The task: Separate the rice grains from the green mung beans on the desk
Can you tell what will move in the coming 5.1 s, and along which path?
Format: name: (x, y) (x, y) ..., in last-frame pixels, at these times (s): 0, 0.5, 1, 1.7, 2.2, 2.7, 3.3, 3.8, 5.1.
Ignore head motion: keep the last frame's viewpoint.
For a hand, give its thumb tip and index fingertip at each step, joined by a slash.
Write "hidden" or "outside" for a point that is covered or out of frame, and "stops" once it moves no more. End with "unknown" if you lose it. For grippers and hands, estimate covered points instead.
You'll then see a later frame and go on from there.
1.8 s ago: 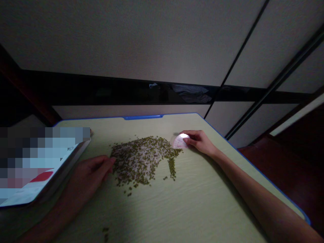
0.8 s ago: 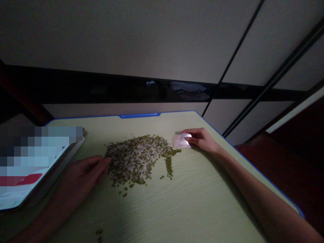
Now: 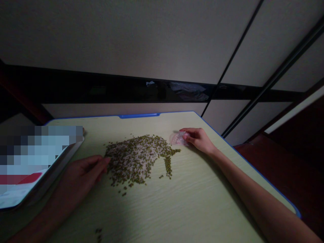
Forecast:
pink translucent plastic protractor: (179, 138) (179, 140) (184, 142) (185, 142) (185, 142) (183, 142) (181, 142) stops
right hand: (183, 137)/(178, 133) (182, 139)/(177, 135) (187, 141)/(182, 139) (187, 141)/(182, 137) (187, 140)/(182, 137) (186, 141)/(181, 137) (184, 142)/(179, 138) stops

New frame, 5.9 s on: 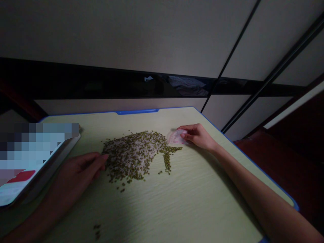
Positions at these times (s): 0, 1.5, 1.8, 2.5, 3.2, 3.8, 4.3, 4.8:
pink translucent plastic protractor: (177, 137) (178, 138) (178, 138) (178, 142) (179, 147) (179, 151) (168, 154) (156, 177)
small cluster of green mung beans: (168, 158) (168, 158) (168, 158) (168, 159) (170, 161) (170, 160) (168, 165) (165, 185)
right hand: (181, 136)/(176, 132) (181, 137)/(176, 134) (182, 137)/(176, 134) (181, 140)/(175, 138) (182, 146)/(176, 142) (182, 150)/(178, 145) (169, 153)/(164, 149) (158, 173)/(152, 170)

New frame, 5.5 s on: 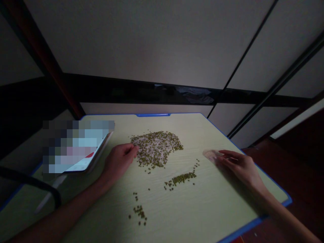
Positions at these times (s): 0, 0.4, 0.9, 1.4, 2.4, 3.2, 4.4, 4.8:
pink translucent plastic protractor: (213, 157) (200, 155) (178, 169) (153, 184) (202, 188) (160, 204) (168, 218) (194, 196)
small cluster of green mung beans: (182, 178) (182, 178) (181, 183) (168, 200) (172, 201) (148, 214) (139, 215) (139, 215)
right hand: (218, 156)/(217, 152) (205, 156)/(204, 151) (183, 169)/(180, 161) (157, 182)/(153, 175) (206, 186)/(207, 183) (164, 201)/(164, 201) (172, 214)/(175, 225) (200, 184)/(203, 180)

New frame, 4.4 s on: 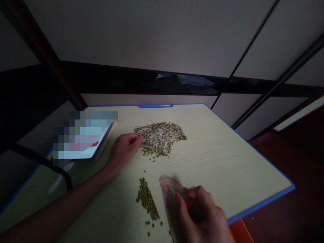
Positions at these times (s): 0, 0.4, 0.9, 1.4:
pink translucent plastic protractor: (173, 201) (199, 180) (189, 123) (192, 125)
right hand: (177, 197)/(180, 207) (205, 170)/(207, 166) (193, 119)/(193, 118) (198, 125)/(196, 121)

